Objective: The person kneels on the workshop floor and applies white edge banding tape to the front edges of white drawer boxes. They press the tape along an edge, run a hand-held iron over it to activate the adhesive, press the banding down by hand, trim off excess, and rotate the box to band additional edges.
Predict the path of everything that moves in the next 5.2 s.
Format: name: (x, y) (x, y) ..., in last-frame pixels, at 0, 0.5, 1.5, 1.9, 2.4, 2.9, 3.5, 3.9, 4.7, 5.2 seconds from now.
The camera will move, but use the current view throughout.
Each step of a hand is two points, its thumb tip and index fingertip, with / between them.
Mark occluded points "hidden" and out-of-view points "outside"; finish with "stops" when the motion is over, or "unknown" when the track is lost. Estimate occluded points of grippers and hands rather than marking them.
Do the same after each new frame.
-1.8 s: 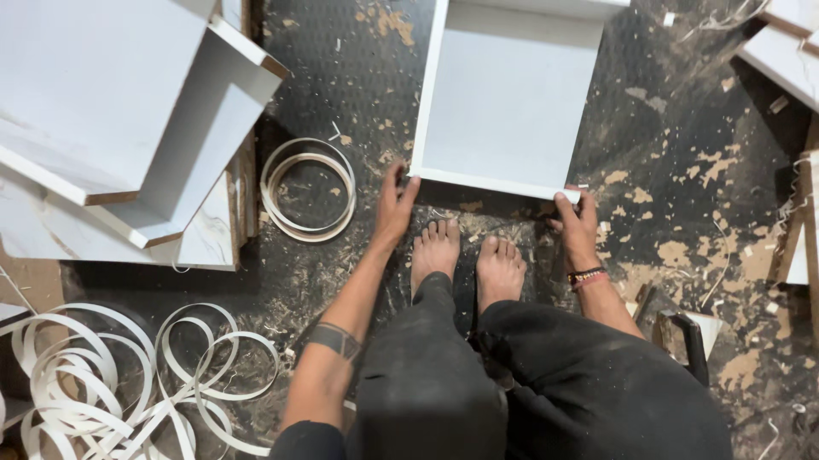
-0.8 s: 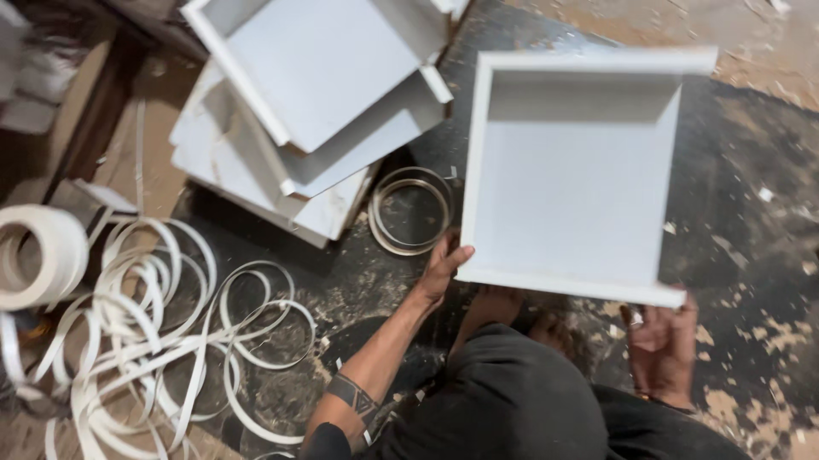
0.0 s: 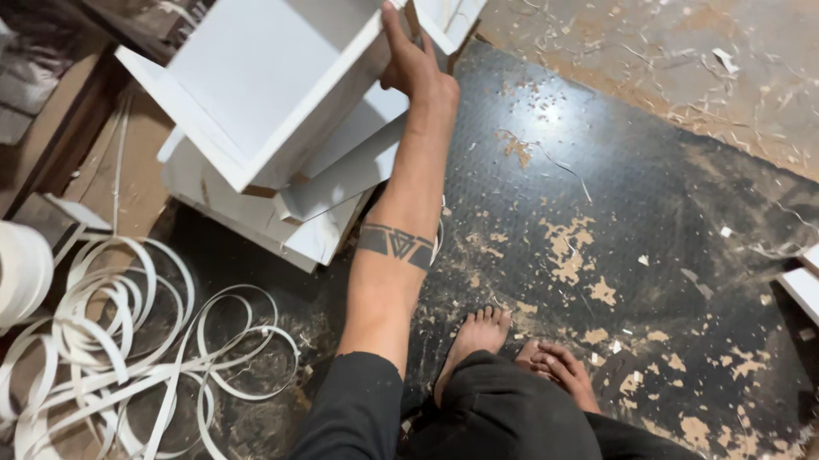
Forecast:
white drawer box with white banded edges: (271, 70) (297, 43) hidden hidden hidden hidden (269, 69) (269, 69) (269, 69) hidden
white drawer box with raw chipboard edges: hidden hidden outside outside outside outside (606, 232) (573, 217) (604, 229) (604, 229)
left hand: (389, 2)/(386, 50) (406, 7)/(401, 35) (782, 377)/(816, 371) outside (706, 338)/(705, 333) (598, 317)/(609, 308) (503, 271)/(536, 254) (527, 275)/(541, 258) (502, 271)/(505, 274) (507, 273)/(505, 281)
right hand: (552, 357)/(542, 343) (544, 364)/(538, 357) outside outside outside (761, 378)/(777, 372) (678, 330)/(713, 323) (574, 317)/(575, 308) (537, 332)/(534, 324) (626, 324)/(635, 324)

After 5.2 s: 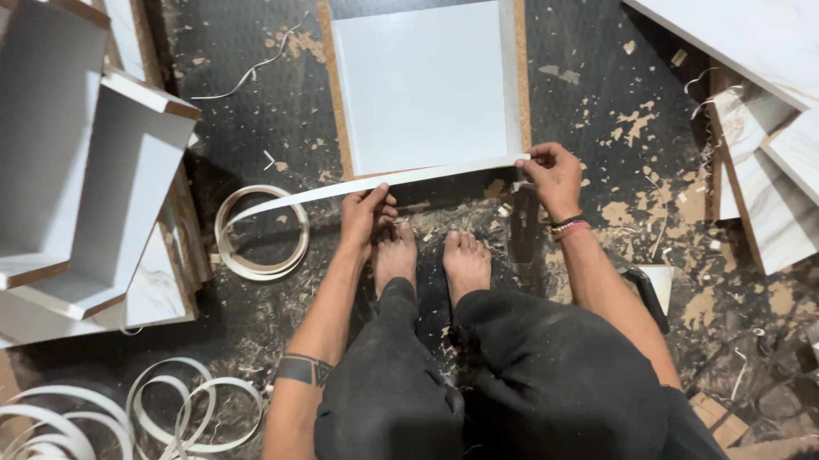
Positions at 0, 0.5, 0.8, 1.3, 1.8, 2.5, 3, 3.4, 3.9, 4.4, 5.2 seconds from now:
metal clothes iron with black handle: (641, 298) (641, 298) (641, 298) (641, 298) (622, 300) (523, 158) (479, 161) (476, 166) (513, 160) (416, 169) (507, 158)
left hand: (384, 185)/(389, 193) (388, 182)/(383, 192) (442, 182)/(456, 164) (441, 181)/(450, 172) (444, 181)/(449, 175) (443, 181)/(450, 174) (421, 183)/(424, 177) (401, 182)/(403, 172) (408, 180)/(405, 169) (371, 185)/(366, 170) (374, 186)/(365, 175)
right hand: (514, 161)/(523, 154) (529, 159)/(538, 153) (524, 162)/(533, 157) (540, 166)/(542, 160) (638, 278)/(639, 289) (538, 131)/(556, 142) (481, 130)/(500, 139) (473, 133)/(477, 138) (522, 121)/(531, 122) (399, 143)/(418, 148) (513, 125)/(522, 129)

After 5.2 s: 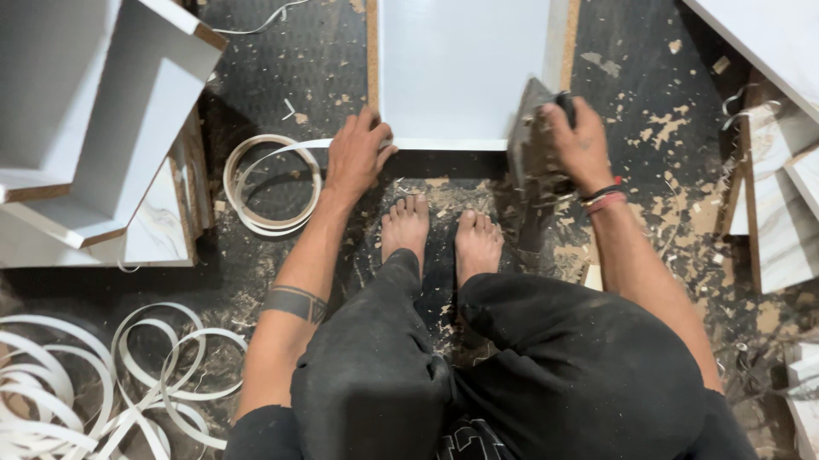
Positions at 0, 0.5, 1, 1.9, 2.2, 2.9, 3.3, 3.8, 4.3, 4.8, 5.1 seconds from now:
metal clothes iron with black handle: (537, 141) (404, 139) (393, 138) (390, 136) (392, 136) (392, 134) (403, 140) (553, 144) (616, 250) (639, 284) (639, 284)
left hand: (394, 151)/(387, 139) (367, 142)/(360, 129) (372, 139)/(367, 139) (368, 138)/(369, 136) (369, 156)/(371, 139) (356, 183)/(349, 161) (362, 156)/(360, 133) (405, 151)/(409, 141) (399, 150)/(402, 138) (399, 151)/(401, 140) (407, 124)/(415, 103)
right hand: (549, 107)/(555, 113) (398, 115)/(415, 118) (391, 111)/(411, 121) (387, 110)/(409, 120) (386, 109)/(408, 120) (386, 109)/(407, 118) (395, 111)/(413, 114) (555, 118)/(564, 123) (620, 236)/(620, 240) (585, 212)/(600, 205) (417, 121)/(429, 131)

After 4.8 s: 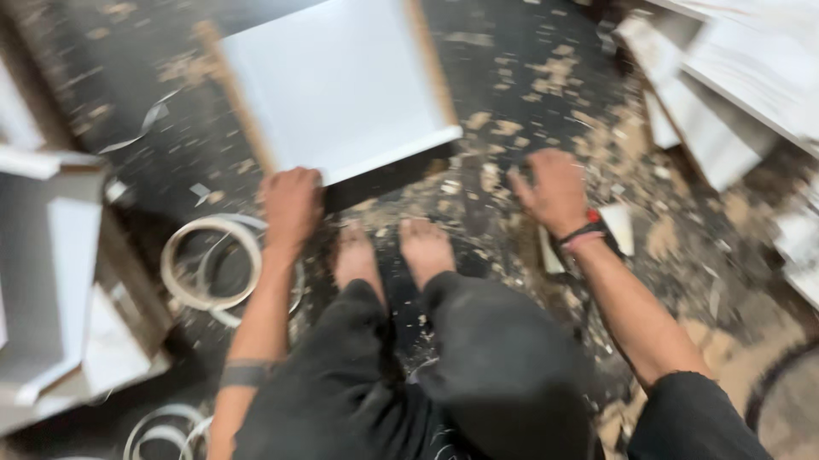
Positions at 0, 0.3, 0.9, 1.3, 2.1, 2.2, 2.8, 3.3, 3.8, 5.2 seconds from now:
white drawer box with raw chipboard edges: (335, 87) (329, 85) (329, 85) (329, 85) (329, 85) (329, 85) (329, 85) (329, 85) (335, 79) (319, 77)
left hand: (320, 190)/(317, 180) (311, 165)/(310, 144) (323, 151)/(309, 132) (381, 182)/(351, 138) (336, 191)/(322, 149) (340, 176)/(336, 139) (307, 196)/(302, 157) (295, 199)/(304, 166) (247, 98)/(206, 61) (316, 229)/(328, 201)
right hand: (510, 180)/(522, 167) (324, 157)/(340, 161) (394, 131)/(414, 134) (364, 152)/(371, 152) (375, 198)/(364, 153) (358, 198)/(353, 168) (420, 176)/(409, 128) (416, 176)/(396, 137) (361, 210)/(369, 143) (379, 190)/(374, 192)

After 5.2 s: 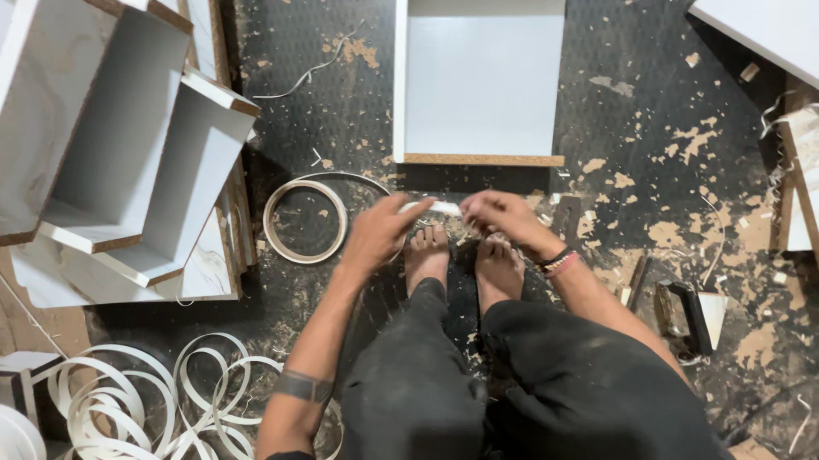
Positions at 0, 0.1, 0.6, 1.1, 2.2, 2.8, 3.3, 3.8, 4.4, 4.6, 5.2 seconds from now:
metal clothes iron with black handle: (683, 319) (683, 319) (683, 319) (683, 319) (683, 319) (683, 319) (683, 319) (644, 285) (590, 159) (572, 157) (518, 162)
left hand: (409, 221)/(429, 199) (436, 217)/(449, 201) (454, 226)/(468, 213) (405, 171)/(409, 158) (478, 188)/(495, 169) (499, 180)/(509, 172) (504, 177)/(512, 172) (499, 176)/(511, 173) (499, 179)/(513, 176) (498, 178)/(512, 172) (442, 179)/(444, 180)
right hand: (476, 204)/(469, 204) (480, 211)/(476, 211) (507, 215)/(498, 214) (562, 160)/(564, 161) (582, 161)/(587, 157) (580, 167)/(585, 161) (699, 268)/(711, 263) (664, 275)/(667, 289) (608, 135)/(625, 145) (585, 135)/(609, 142) (521, 150)/(532, 142)

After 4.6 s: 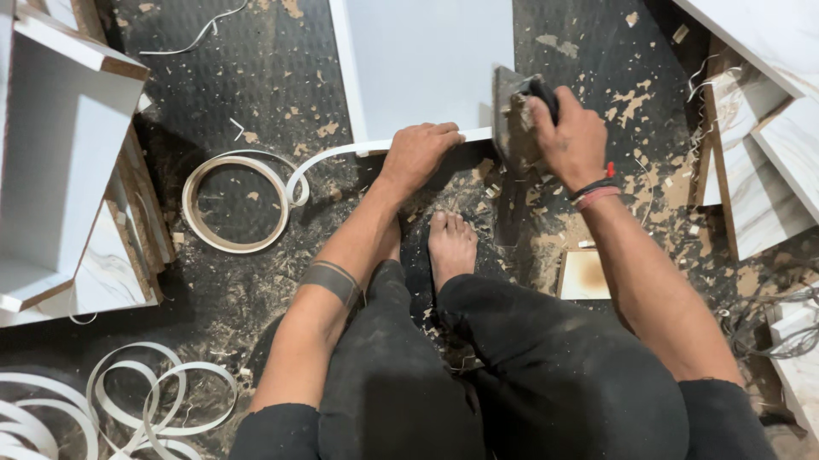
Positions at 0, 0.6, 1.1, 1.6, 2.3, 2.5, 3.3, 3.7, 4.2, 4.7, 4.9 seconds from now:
metal clothes iron with black handle: (520, 123) (473, 131) (530, 123) (380, 145) (354, 152) (352, 153) (354, 153) (356, 152) (359, 153) stops
left hand: (444, 146)/(458, 139) (385, 150)/(387, 150) (383, 148)/(389, 146) (347, 157)/(346, 148) (359, 142)/(353, 141) (360, 142)/(353, 143) (357, 143)/(354, 142) (366, 138)/(364, 141) (355, 174)/(354, 174) (339, 183)/(320, 151) (334, 174)/(328, 141)
right hand: (531, 99)/(553, 105) (467, 116)/(478, 106) (536, 97)/(557, 97) (383, 121)/(404, 121) (381, 118)/(405, 117) (380, 118)/(406, 117) (381, 117)/(406, 117) (383, 116)/(407, 115) (379, 117)/(404, 115) stops

